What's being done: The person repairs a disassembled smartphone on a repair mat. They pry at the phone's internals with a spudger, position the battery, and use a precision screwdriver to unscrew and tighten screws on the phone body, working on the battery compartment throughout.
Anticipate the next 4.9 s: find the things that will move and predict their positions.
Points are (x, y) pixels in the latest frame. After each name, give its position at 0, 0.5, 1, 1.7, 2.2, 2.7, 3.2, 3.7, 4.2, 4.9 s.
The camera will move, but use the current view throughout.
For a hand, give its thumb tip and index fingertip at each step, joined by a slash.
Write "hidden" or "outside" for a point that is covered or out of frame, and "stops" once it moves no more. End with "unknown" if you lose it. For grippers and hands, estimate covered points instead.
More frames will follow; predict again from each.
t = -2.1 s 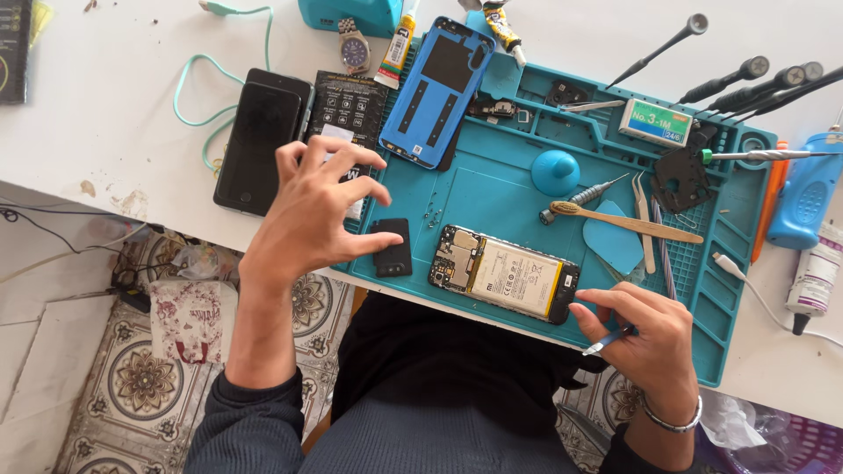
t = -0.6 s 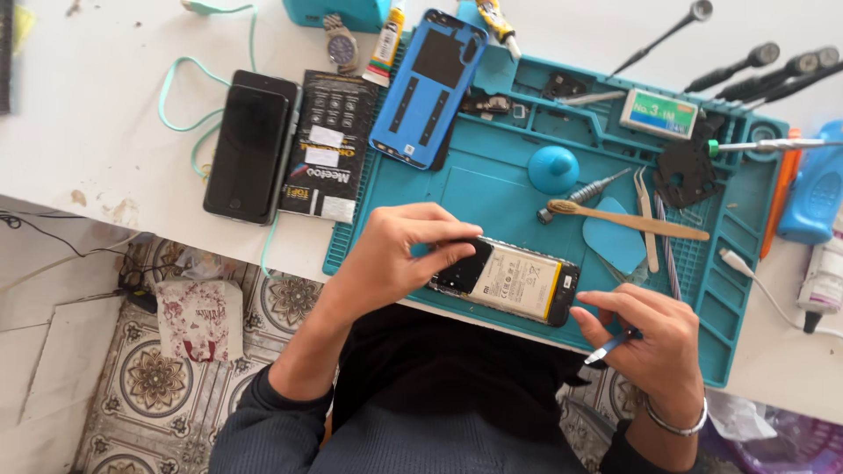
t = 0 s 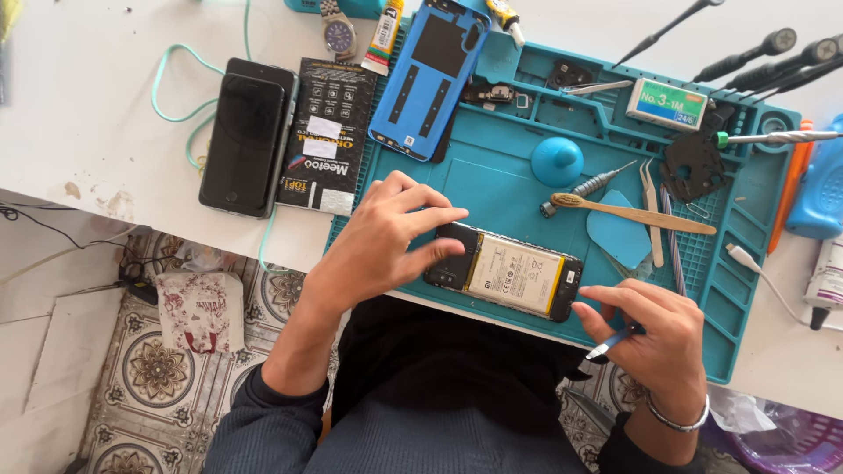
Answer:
blue-handled metal pry tool: (614, 340) (612, 339) (613, 338) (610, 337) (610, 338) (646, 252) hidden hidden hidden hidden
gray precision screwdriver: (586, 188) (586, 188) (586, 188) (586, 188) (586, 188) (586, 188) (586, 188) (586, 188) (566, 191) (461, 100)
left hand: (461, 258)/(464, 215) (452, 295)/(460, 227) (436, 334)/(457, 226) (452, 304)/(432, 274) (463, 290)/(458, 231) (449, 273)/(443, 233) (504, 339)/(509, 298) (528, 359)/(532, 305) (548, 355)/(554, 295) (544, 346)/(554, 295)
right hand: (573, 306)/(588, 290) (574, 305)/(588, 291) (576, 304)/(588, 290) (574, 302)/(586, 288) (573, 304)/(585, 288) (656, 258)/(658, 259) (636, 215)/(642, 185) (605, 217)/(575, 179) (572, 209)/(565, 182) (506, 146)/(507, 67)

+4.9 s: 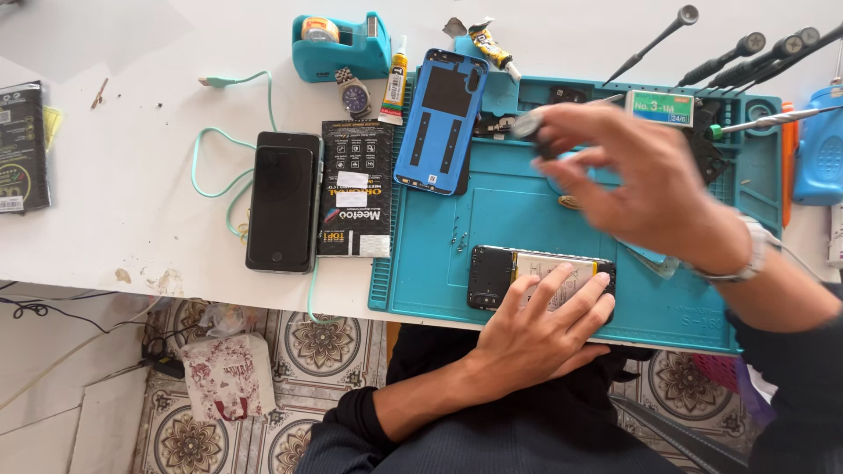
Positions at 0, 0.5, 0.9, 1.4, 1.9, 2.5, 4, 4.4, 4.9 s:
gray precision screwdriver: (540, 138) (470, 159) (469, 161) (557, 165) (683, 218) (679, 214) (689, 276) (705, 271) (690, 265)
right hand: (546, 168)/(546, 103) (472, 184)/(479, 128) (464, 192)/(474, 136) (537, 202)/(574, 131) (642, 226)/(699, 182) (629, 222)/(687, 180) (627, 296)/(645, 286) (629, 302)/(670, 282) (622, 302)/(677, 270)

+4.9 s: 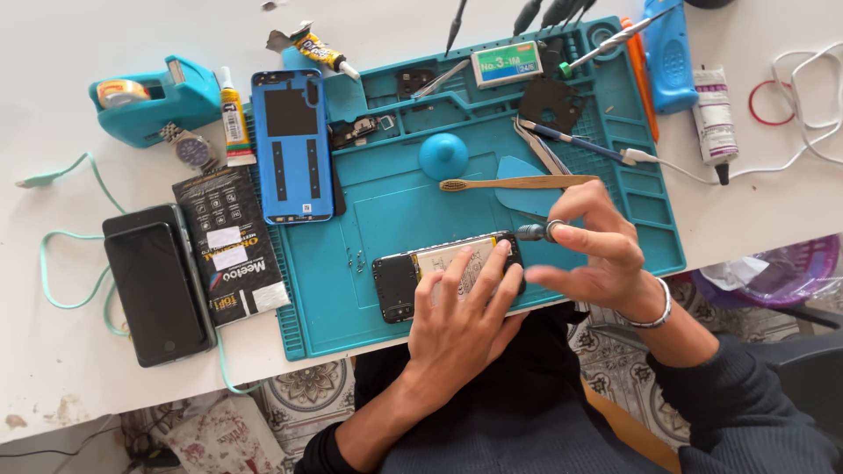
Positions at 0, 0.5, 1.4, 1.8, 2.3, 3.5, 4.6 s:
gray precision screwdriver: (536, 232) (548, 225) (564, 212) (561, 211) (583, 213) (511, 274) (526, 267)
left hand: (516, 310)/(512, 264) (521, 309)/(514, 264) (412, 295)/(405, 274) (347, 249)/(337, 242) (321, 245)/(324, 253) (421, 258)/(430, 274) (436, 260)/(439, 276)
right hand: (524, 267)/(554, 224) (545, 235)/(583, 208) (549, 221)/(600, 198) (550, 219)/(602, 194) (561, 225)/(629, 198) (502, 277)/(575, 265) (516, 272)/(591, 255)

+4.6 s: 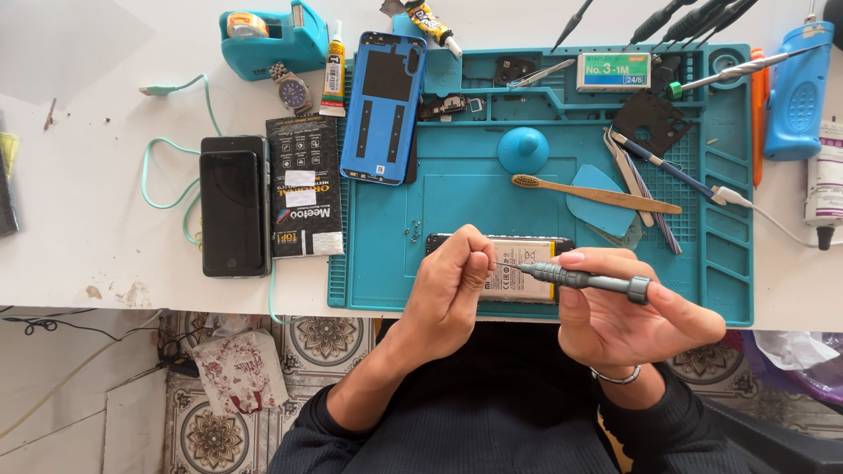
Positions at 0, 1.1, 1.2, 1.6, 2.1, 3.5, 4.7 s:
gray precision screwdriver: (580, 279) (586, 263) (604, 260) (637, 300) (620, 325) (623, 318) (612, 315)
left hand: (489, 250)/(487, 267) (501, 264)/(498, 255) (508, 271)/(503, 245) (559, 317)/(557, 290) (558, 324)/(561, 297) (552, 322)/(559, 301) (422, 226)/(418, 213)
right hand: (567, 281)/(653, 283) (576, 274)/(660, 253) (591, 272)/(677, 251) (621, 307)/(690, 297) (604, 328)/(657, 328) (604, 323)/(657, 314) (609, 332)/(637, 319)

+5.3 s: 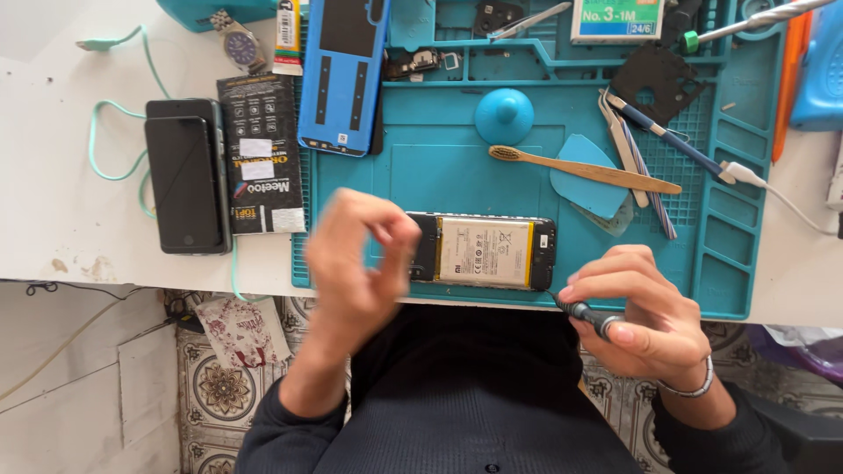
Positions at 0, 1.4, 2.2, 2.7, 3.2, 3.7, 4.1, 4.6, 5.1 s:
gray precision screwdriver: (587, 315) (587, 276) (608, 279) (585, 279) (559, 285) (572, 283) (574, 283) (633, 292) (627, 284)
left hand: (412, 213)/(397, 223) (479, 225)/(488, 243) (542, 302)/(532, 263) (541, 298)/(531, 260) (351, 202)/(345, 178) (380, 200)/(374, 192) (378, 182)/(369, 186) (517, 235)/(508, 246) (525, 238)/(515, 247)
right hand: (568, 319)/(597, 324) (575, 280)/(662, 290) (595, 283)/(672, 276) (566, 281)/(606, 266) (551, 292)/(572, 292) (564, 291)/(580, 284) (555, 284)/(583, 274) (614, 293)/(627, 258) (605, 278)/(700, 289)

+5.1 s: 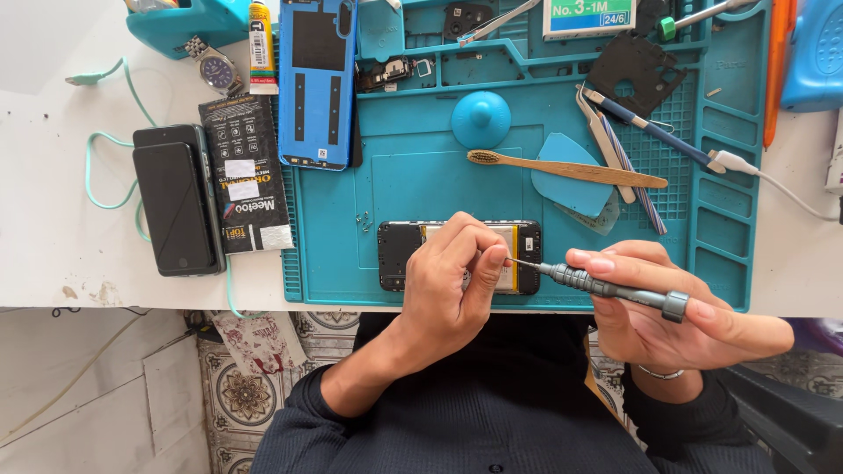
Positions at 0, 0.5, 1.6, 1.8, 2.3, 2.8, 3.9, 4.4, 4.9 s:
gray precision screwdriver: (609, 288) (603, 278) (578, 250) (575, 250) (546, 258) (555, 249) (642, 294) (609, 250) (591, 216)
left hand: (504, 246)/(497, 254) (508, 247)/(500, 247) (532, 265)/(505, 238) (533, 266)/(504, 240) (386, 225)/(380, 208) (366, 213)/(358, 208) (471, 232)/(473, 238) (467, 240)/(466, 246) (480, 248)/(478, 248)
right hand: (587, 282)/(682, 291) (594, 274)/(679, 275) (573, 257)/(628, 240) (565, 257)/(608, 239) (530, 273)/(553, 257) (542, 257)/(579, 243) (587, 244)/(601, 234) (573, 248)/(617, 213) (566, 225)/(627, 197)

